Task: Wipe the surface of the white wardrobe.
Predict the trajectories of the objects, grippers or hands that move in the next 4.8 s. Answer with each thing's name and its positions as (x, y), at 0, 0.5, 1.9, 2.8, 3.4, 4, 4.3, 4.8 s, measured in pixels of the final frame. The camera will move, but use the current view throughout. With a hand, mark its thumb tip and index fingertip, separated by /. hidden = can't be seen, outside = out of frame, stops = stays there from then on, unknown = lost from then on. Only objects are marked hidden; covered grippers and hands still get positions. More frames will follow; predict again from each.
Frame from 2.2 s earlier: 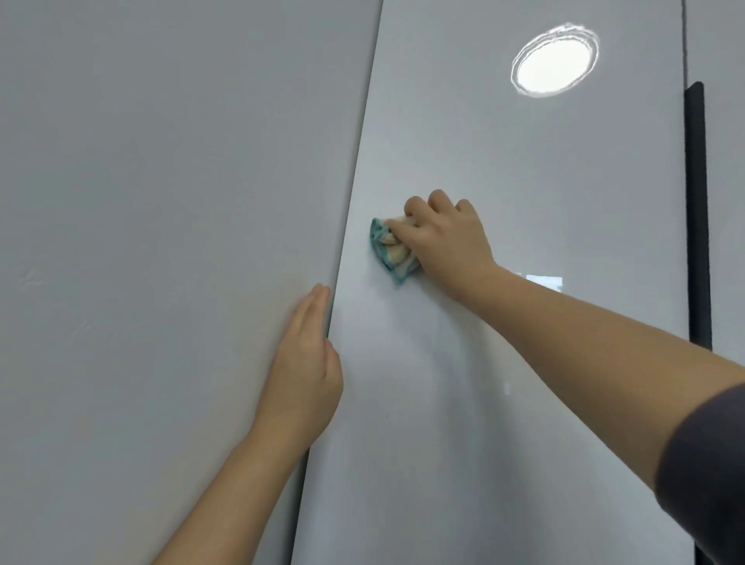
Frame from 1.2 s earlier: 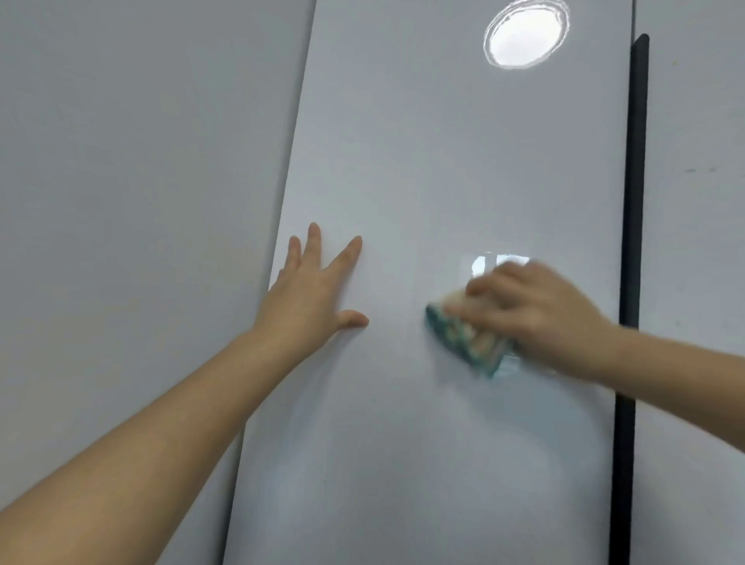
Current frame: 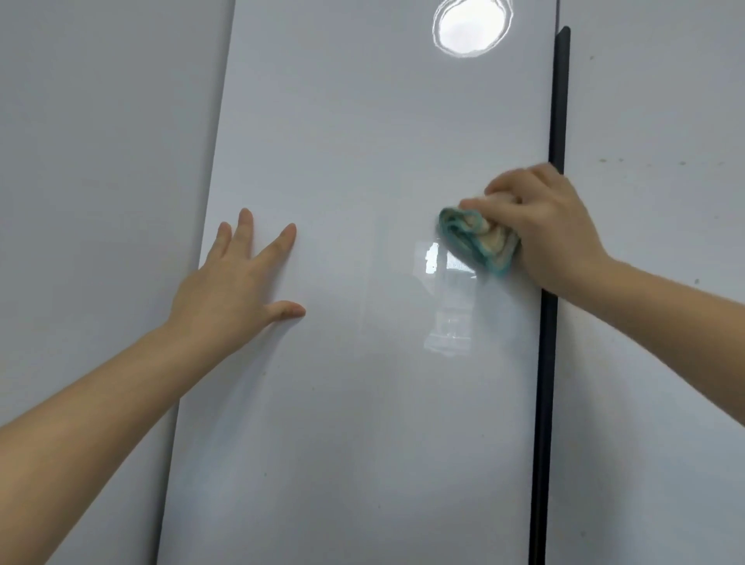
cream cloth with teal trim: (480, 237) (461, 445) (276, 330) (209, 440) (300, 465) (405, 517) (435, 469) (458, 468)
left hand: (304, 303)/(291, 218) (308, 325)/(288, 222) (261, 301)/(289, 230) (240, 292)/(284, 232) (261, 343)/(275, 243) (279, 388)/(277, 289) stops
right hand: (490, 212)/(473, 200) (478, 407)/(444, 402) (314, 314)/(292, 315) (231, 392)/(226, 404) (323, 423)/(307, 431) (421, 474)/(396, 478) (458, 447)/(432, 430) (459, 487)/(454, 436)

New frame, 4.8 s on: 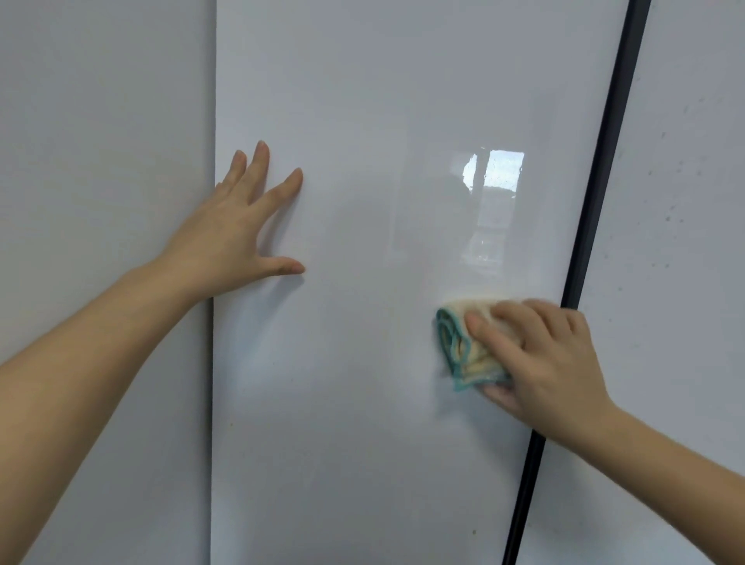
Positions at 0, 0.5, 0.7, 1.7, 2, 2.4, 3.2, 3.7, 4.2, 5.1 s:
cream cloth with teal trim: (475, 343) (483, 299) (481, 287) (285, 305) (219, 321) (232, 423) (299, 456) (365, 442) (445, 390) (390, 450)
left hand: (303, 266)/(295, 168) (303, 266)/(296, 169) (300, 260)/(295, 167) (246, 180)/(244, 109) (200, 165)/(236, 101) (247, 181)/(239, 109) (297, 323)/(271, 228) (292, 327)/(268, 231) (297, 336)/(291, 249) (289, 332)/(290, 253)
right hand: (475, 359)/(474, 314) (515, 300)/(484, 281) (499, 293)/(476, 279) (307, 296)/(290, 303) (247, 312)/(238, 325) (247, 419)/(255, 430) (310, 457)/(317, 466) (380, 441)/(375, 441) (467, 394)/(454, 388) (406, 448)/(394, 447)

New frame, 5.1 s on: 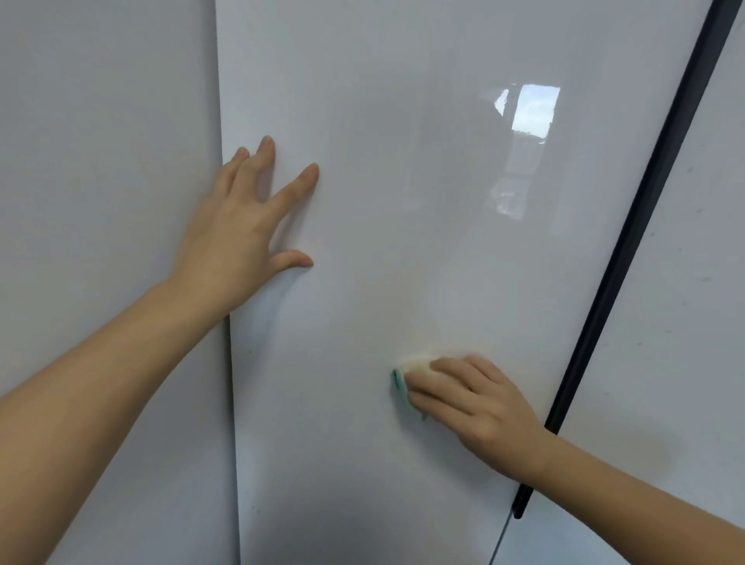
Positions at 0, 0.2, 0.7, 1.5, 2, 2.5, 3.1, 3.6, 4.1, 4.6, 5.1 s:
cream cloth with teal trim: (412, 382) (368, 355) (260, 357) (265, 349) (311, 389) (383, 430) (444, 479) (439, 502) (420, 512) (380, 551) (361, 539)
left hand: (306, 259)/(306, 167) (301, 258)/(305, 169) (270, 234)/(273, 157) (276, 255)/(275, 161) (294, 321)/(291, 233) (316, 350)/(309, 263) (353, 385)/(349, 304) (352, 382)/(345, 307) (359, 416)/(349, 345) (315, 530)/(319, 520) outside
right hand: (428, 381)/(416, 379) (376, 363)/(369, 354) (272, 351)/(269, 355) (276, 349)/(275, 353) (324, 391)/(319, 388) (398, 435)/(388, 427) (463, 485)/(448, 471) (454, 512)/(440, 502) (436, 516)/(423, 507) (382, 534)/(369, 516) (391, 515)/(366, 506)

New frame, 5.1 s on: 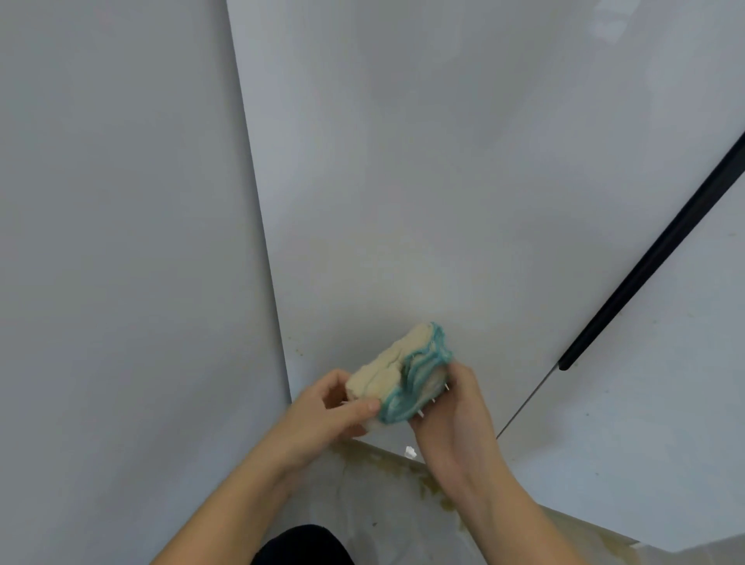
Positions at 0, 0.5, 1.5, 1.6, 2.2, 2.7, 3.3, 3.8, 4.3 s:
cream cloth with teal trim: (400, 374) (331, 343) (324, 389) (323, 406) (313, 445) (316, 442) (313, 431) (311, 402) (311, 349)
left hand: (388, 410)/(372, 397) (301, 335)/(300, 318) (295, 374)/(301, 384) (298, 400)/(303, 405) (293, 442)/(301, 436) (298, 437)/(301, 437) (298, 418)/(299, 421) (290, 388)/(293, 388) (288, 332)/(291, 333)
right hand: (432, 356)/(405, 349) (356, 358)/(353, 340) (332, 387)/(321, 399) (328, 413)/(321, 415) (319, 447)/(316, 438) (320, 443)/(319, 443) (317, 431)/(318, 432) (315, 400)/(314, 401) (320, 348)/(317, 348)

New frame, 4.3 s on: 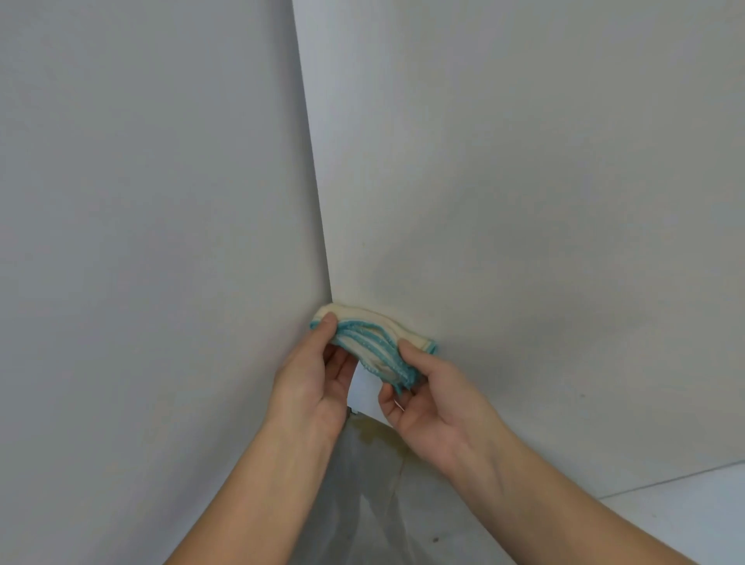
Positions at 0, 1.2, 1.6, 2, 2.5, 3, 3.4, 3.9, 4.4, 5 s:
cream cloth with teal trim: (374, 343) (401, 455) (403, 457) (405, 443) (431, 412) (484, 320) (570, 264) (489, 491) (472, 484) (509, 467)
left hand: (342, 316)/(346, 317) (372, 438)/(376, 437) (382, 442)/(378, 445) (383, 428)/(379, 428) (396, 392)/(395, 393) (420, 284)/(422, 286) (476, 226)/(475, 213) (454, 464)/(449, 462) (448, 468)/(447, 471) (474, 442)/(472, 444)
right hand: (387, 343)/(383, 342) (418, 459)/(409, 456) (416, 461)/(414, 468) (420, 449)/(417, 451) (453, 419)/(449, 420) (531, 327)/(520, 324) (644, 297)/(590, 264) (515, 504)/(504, 502) (490, 490)/(489, 496) (535, 473)/(533, 477)

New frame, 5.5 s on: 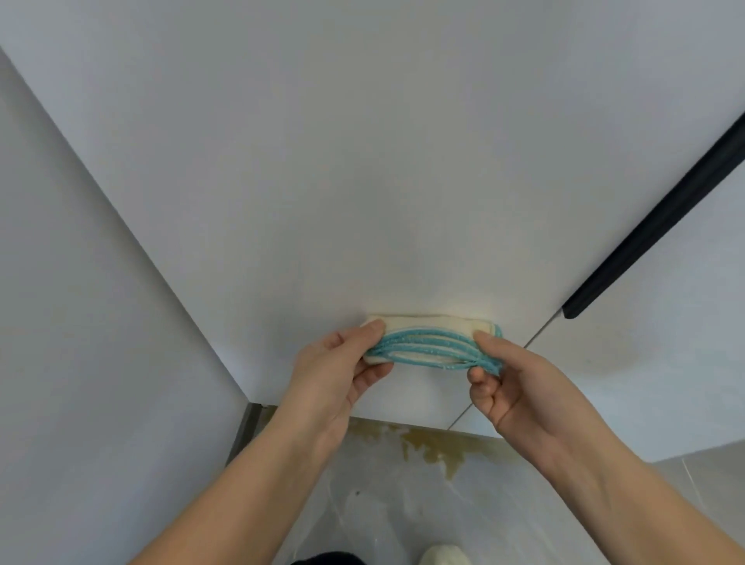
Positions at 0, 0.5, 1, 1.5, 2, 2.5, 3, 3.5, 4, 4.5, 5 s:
cream cloth with teal trim: (431, 343) (499, 239) (422, 446) (417, 440) (425, 423) (462, 369) (576, 165) hidden hidden outside hidden
left hand: (378, 322)/(380, 330) (409, 210)/(411, 208) (394, 435)/(389, 436) (394, 431)/(391, 430) (398, 411)/(395, 415) (417, 354)/(417, 358) (475, 137)/(477, 149) unknown
right hand: (465, 338)/(456, 338) (566, 253)/(531, 226) (444, 453)/(440, 455) (437, 441)/(434, 443) (447, 422)/(444, 424) (495, 364)/(491, 366) (673, 142)/(671, 148) unknown

